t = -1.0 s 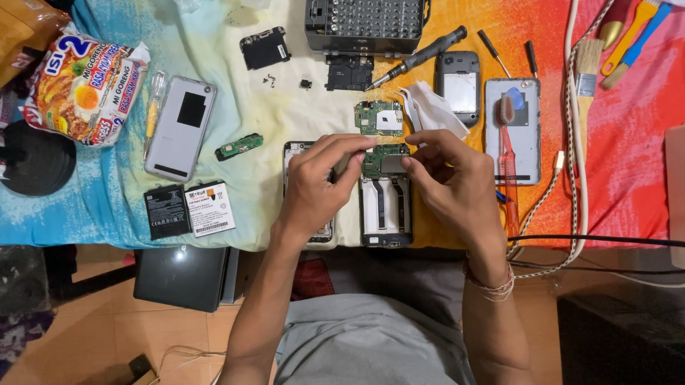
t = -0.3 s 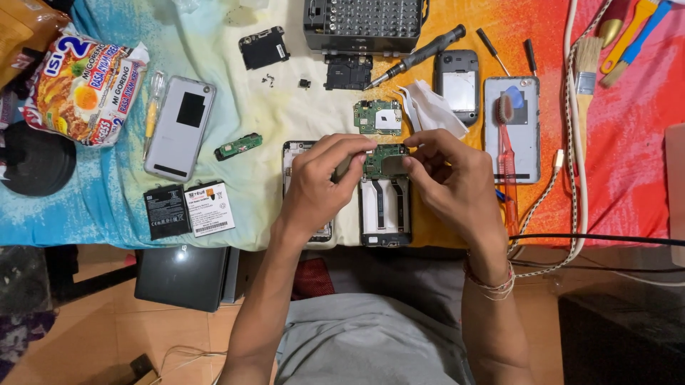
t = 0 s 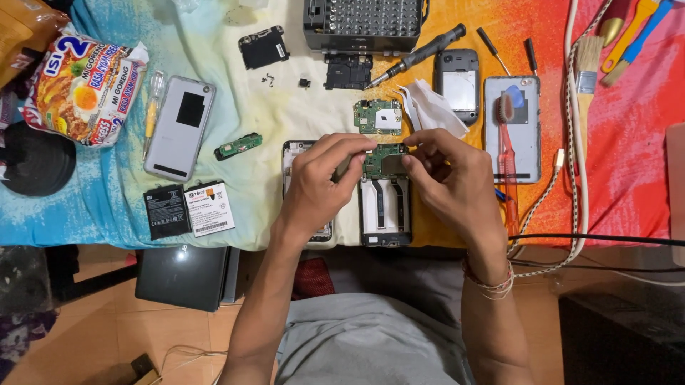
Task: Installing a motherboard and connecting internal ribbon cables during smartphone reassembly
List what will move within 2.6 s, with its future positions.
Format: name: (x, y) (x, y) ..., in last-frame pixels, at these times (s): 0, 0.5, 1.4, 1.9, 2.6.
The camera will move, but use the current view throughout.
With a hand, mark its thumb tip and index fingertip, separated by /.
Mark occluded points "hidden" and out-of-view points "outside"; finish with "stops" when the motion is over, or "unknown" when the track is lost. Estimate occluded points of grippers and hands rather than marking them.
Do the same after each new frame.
right hand: (410, 159)/(405, 142) (409, 160)/(403, 144) (406, 164)/(399, 146) (402, 168)/(394, 147) (404, 172)/(409, 151)

